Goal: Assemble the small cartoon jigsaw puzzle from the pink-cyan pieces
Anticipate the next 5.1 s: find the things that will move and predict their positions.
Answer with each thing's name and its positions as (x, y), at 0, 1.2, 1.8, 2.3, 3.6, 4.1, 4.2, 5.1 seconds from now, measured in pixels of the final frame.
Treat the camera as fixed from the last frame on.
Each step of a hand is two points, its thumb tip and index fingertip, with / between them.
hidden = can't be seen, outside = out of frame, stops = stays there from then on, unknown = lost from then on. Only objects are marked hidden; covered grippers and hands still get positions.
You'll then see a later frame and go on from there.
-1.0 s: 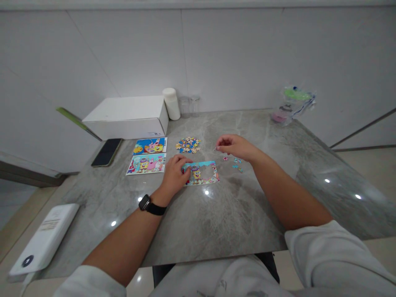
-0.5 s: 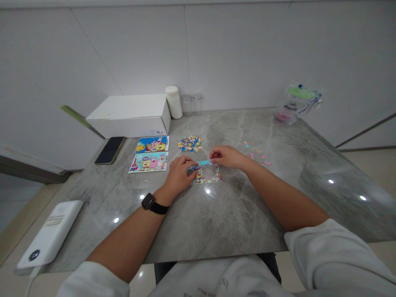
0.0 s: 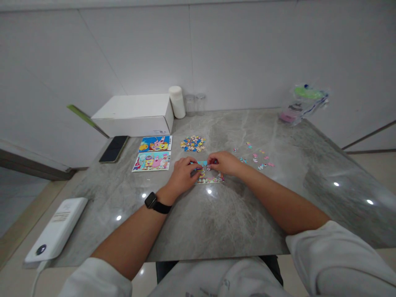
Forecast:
left hand: (200, 173)/(202, 168) (205, 177)/(209, 171) (205, 178)/(210, 172) (205, 177)/(209, 172) (206, 178)/(209, 171) (206, 178)/(209, 171) (206, 178)/(209, 170) (198, 169)/(199, 164)

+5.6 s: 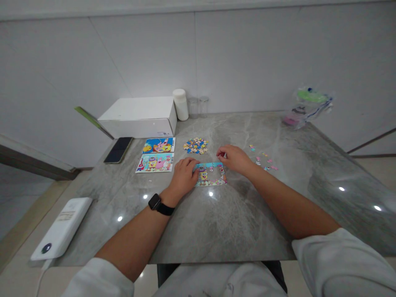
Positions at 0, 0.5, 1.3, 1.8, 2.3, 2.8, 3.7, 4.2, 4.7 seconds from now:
right hand: (219, 157)/(217, 158) (215, 165)/(213, 164) (215, 166)/(212, 165) (215, 166)/(212, 164) (214, 167)/(211, 165) (227, 143)/(222, 140) (260, 154)/(254, 151) (255, 154)/(253, 151) (255, 156)/(251, 153)

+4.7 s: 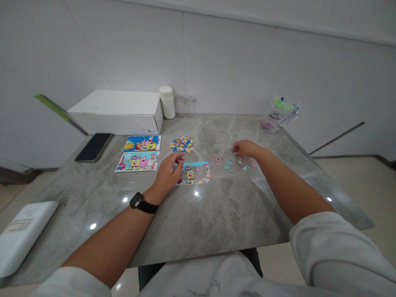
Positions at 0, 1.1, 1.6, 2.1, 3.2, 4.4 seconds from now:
small pink jigsaw piece: (234, 151) (238, 150) (235, 151) (211, 160) (206, 165) (201, 169)
left hand: (181, 162)/(185, 156) (182, 162)/(185, 156) (183, 162)/(186, 157) (185, 165)/(188, 161) (193, 177)/(198, 170) (196, 180)/(198, 171)
right hand: (238, 155)/(234, 153) (240, 152)/(238, 151) (239, 154)/(238, 153) (209, 160)/(211, 160) (207, 166)/(204, 165) (203, 169)/(200, 169)

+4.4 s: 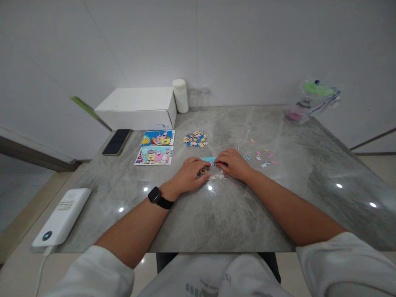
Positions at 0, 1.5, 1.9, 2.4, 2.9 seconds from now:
small pink jigsaw piece: (215, 164) (218, 163) (224, 155) (296, 116) (276, 146)
left hand: (209, 176)/(212, 166) (209, 176)/(212, 167) (209, 175)/(212, 167) (204, 167)/(207, 162) (204, 166)/(207, 163)
right hand: (217, 164)/(214, 164) (222, 162)/(216, 163) (229, 156)/(222, 156) (292, 121)/(292, 112) (277, 149)/(273, 148)

